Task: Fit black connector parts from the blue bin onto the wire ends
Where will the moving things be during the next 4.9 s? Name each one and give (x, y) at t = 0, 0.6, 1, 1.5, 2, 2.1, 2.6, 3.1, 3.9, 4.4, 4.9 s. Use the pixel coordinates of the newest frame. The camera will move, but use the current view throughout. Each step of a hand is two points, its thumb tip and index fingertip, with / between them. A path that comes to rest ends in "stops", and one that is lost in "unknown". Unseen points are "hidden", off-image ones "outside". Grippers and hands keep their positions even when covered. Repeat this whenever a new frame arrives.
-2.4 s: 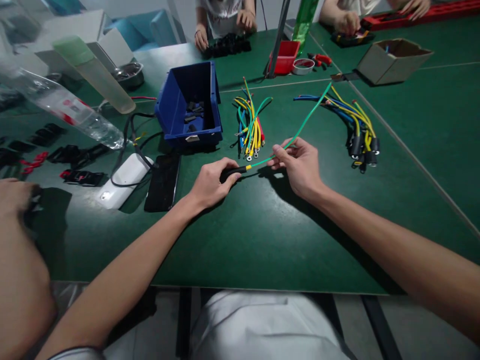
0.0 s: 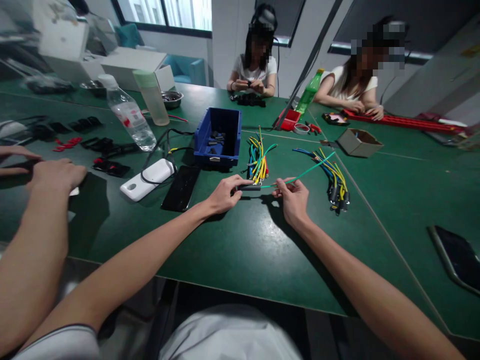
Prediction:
black connector sleeve: (250, 188) (250, 187) (252, 190) (255, 190) stops
left hand: (240, 193)/(255, 184) (245, 193)/(252, 186) (243, 193)/(252, 189) (243, 194)/(252, 190) (246, 196)/(254, 191) stops

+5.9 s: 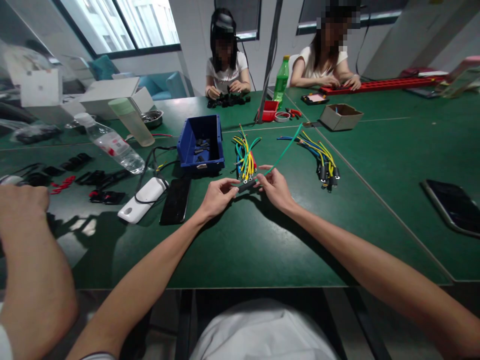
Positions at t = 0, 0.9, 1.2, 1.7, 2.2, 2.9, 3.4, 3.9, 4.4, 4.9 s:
green wire: (279, 161) (277, 159) (278, 154) (276, 149) (273, 144) (279, 145) (280, 142) (276, 139) (278, 142) (280, 139)
black connector sleeve: (247, 185) (250, 192) (249, 192) (251, 192) (255, 190) (268, 184) (277, 182) (281, 178) (284, 181) (287, 176)
left hand: (239, 190)/(241, 184) (245, 197)/(247, 193) (245, 196)/(248, 193) (248, 197)/(250, 193) (248, 199)/(256, 191) (233, 187)/(238, 183) (217, 176)/(220, 171) (209, 160)/(214, 154) (203, 149)/(207, 147) (210, 157)/(208, 155)
right hand: (256, 177)/(258, 170) (253, 184)/(255, 171) (253, 183)/(257, 167) (255, 183)/(264, 164) (259, 180)/(270, 157) (271, 175)/(279, 151) (280, 173)/(282, 148) (286, 172)/(284, 149) (288, 171)/(285, 149) (290, 168)/(288, 147)

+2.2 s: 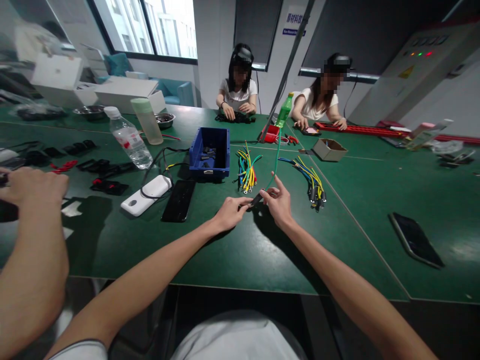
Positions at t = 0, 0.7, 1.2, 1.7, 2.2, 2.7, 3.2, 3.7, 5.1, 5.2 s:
green wire: (277, 163) (281, 164) (282, 162) (279, 159) (281, 162) (282, 160) (290, 157) (295, 161) (321, 168) (320, 168)
black connector sleeve: (257, 200) (268, 196) (276, 196) (279, 193) (282, 195) (284, 192) (290, 190) (291, 192) (321, 198) (320, 198)
left hand: (250, 207)/(257, 201) (237, 194)/(242, 192) (224, 182)/(227, 179) (220, 167)/(224, 163) (213, 157)/(216, 155) (217, 165)/(215, 162) (217, 166)/(215, 163) (216, 165)/(212, 164) (215, 163)/(217, 160) (216, 163)/(217, 160)
right hand: (262, 191)/(272, 173) (271, 189)/(280, 170) (279, 188)/(283, 168) (283, 188)/(284, 168) (285, 188)/(285, 169) (287, 186)/(287, 168) (293, 183)/(294, 166) (294, 183)/(298, 167) (319, 187)/(325, 177) (319, 188)/(324, 178)

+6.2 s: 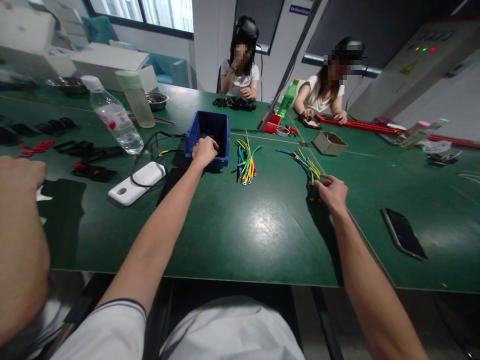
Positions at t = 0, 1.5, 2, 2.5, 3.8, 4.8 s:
right hand: (316, 182)/(320, 177) (255, 150)/(255, 152) (244, 164)/(250, 168) (249, 167)/(251, 172) (259, 169)/(257, 175) (260, 175)/(258, 177)

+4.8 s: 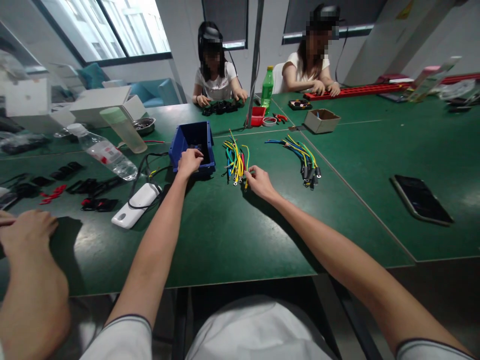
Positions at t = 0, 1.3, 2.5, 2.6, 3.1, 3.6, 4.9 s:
yellow wire: (247, 163) (249, 163) (253, 162) (254, 164) (257, 166) stops
black connector sleeve: hidden (197, 161) (206, 187) (209, 188) (219, 194) (220, 193) (224, 197)
left hand: (202, 159)/(203, 156) (201, 162)/(202, 159) (215, 187)/(215, 184) (217, 189)/(217, 185) (226, 195)/(226, 192) (227, 195)/(226, 192) (231, 198)/(230, 198)

